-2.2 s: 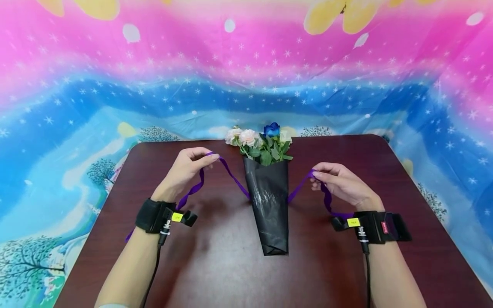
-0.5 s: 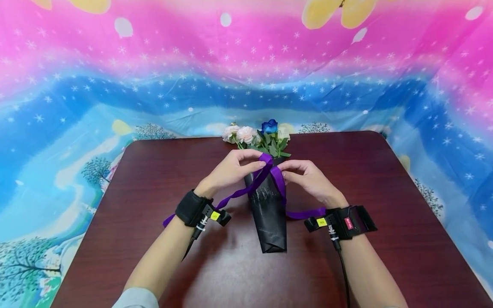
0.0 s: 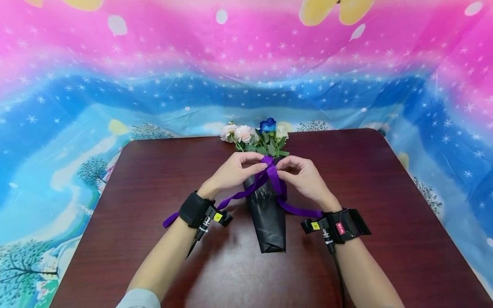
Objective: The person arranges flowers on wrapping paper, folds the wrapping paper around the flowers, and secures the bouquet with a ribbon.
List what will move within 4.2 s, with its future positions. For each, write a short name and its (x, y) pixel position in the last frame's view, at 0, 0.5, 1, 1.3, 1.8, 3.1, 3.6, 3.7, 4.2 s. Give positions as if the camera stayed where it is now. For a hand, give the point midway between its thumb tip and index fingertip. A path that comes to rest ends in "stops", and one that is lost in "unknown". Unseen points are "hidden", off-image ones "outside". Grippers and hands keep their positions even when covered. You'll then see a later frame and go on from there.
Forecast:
purple satin ribbon: (271, 171) (270, 178) (268, 181) (268, 175) (266, 173) (264, 173) (261, 169) (261, 169) (257, 180)
left hand: (268, 164) (272, 168) (266, 174) (261, 183) (272, 204) (237, 194) (192, 185) (186, 179) (201, 170)

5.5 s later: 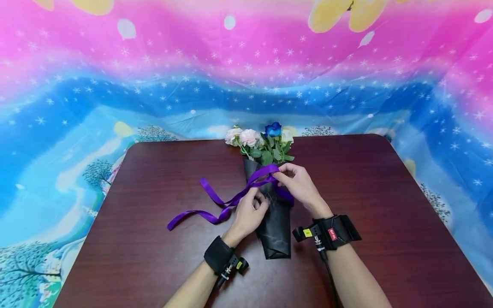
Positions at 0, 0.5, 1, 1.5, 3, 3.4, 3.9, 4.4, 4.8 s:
left hand: (266, 197) (268, 193) (265, 190) (264, 194) (245, 194) (228, 190) (206, 188) (203, 190) (200, 191)
right hand: (274, 174) (276, 177) (273, 181) (271, 187) (276, 181) (280, 178) (291, 171) (301, 164) (313, 160)

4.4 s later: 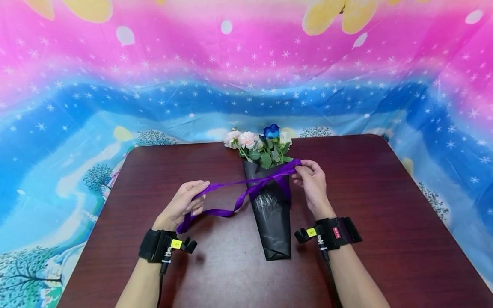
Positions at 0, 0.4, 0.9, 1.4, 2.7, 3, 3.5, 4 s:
purple satin ribbon: (263, 181) (263, 185) (264, 187) (265, 187) (267, 193) (266, 193) (267, 195) (267, 197)
left hand: (202, 192) (199, 193) (197, 192) (189, 187) (168, 181) (165, 181) (161, 185) (157, 190)
right hand: (298, 164) (311, 160) (326, 156) (353, 158) (401, 173) (405, 176) (415, 183) (423, 188)

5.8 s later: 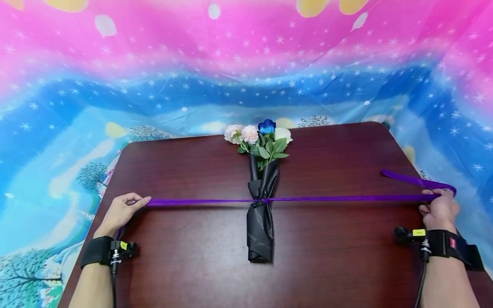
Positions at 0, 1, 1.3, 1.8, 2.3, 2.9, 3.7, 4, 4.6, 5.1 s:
left hand: (146, 203) (150, 194) (164, 191) (199, 193) (221, 199) (229, 211) (233, 184) (240, 175) (252, 173) (261, 179)
right hand: (438, 189) (417, 179) (393, 176) (357, 175) (335, 179) (322, 184) (323, 186) stops

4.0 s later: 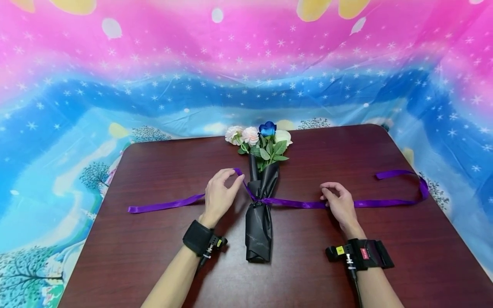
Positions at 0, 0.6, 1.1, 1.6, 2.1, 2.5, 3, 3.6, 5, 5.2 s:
left hand: (241, 174) (253, 173) (261, 179) (263, 180) (262, 181) (261, 182) (259, 181) (259, 180) (263, 181) (263, 182)
right hand: (323, 187) (323, 188) (321, 188) (315, 188) (305, 204) (305, 208) (315, 201) (321, 190) (295, 173) (293, 172)

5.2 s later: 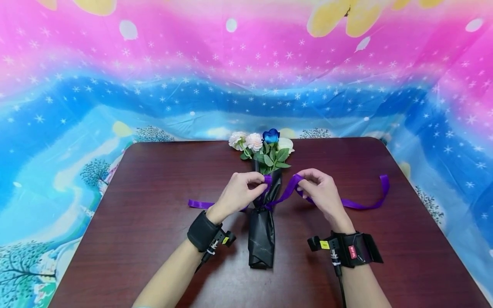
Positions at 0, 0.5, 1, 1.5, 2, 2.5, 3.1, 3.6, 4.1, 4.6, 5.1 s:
purple satin ribbon: (269, 205) (270, 205) (272, 199) (271, 195) (273, 194) (271, 196) (272, 193) (268, 193) stops
left hand: (268, 187) (268, 186) (271, 192) (272, 195) (271, 197) (269, 195) (268, 192) (267, 189) (269, 192) (268, 193) (250, 186)
right hand: (298, 179) (292, 175) (288, 164) (295, 140) (286, 125) (260, 162) (265, 166) (272, 180) (267, 192) (269, 192) (275, 190)

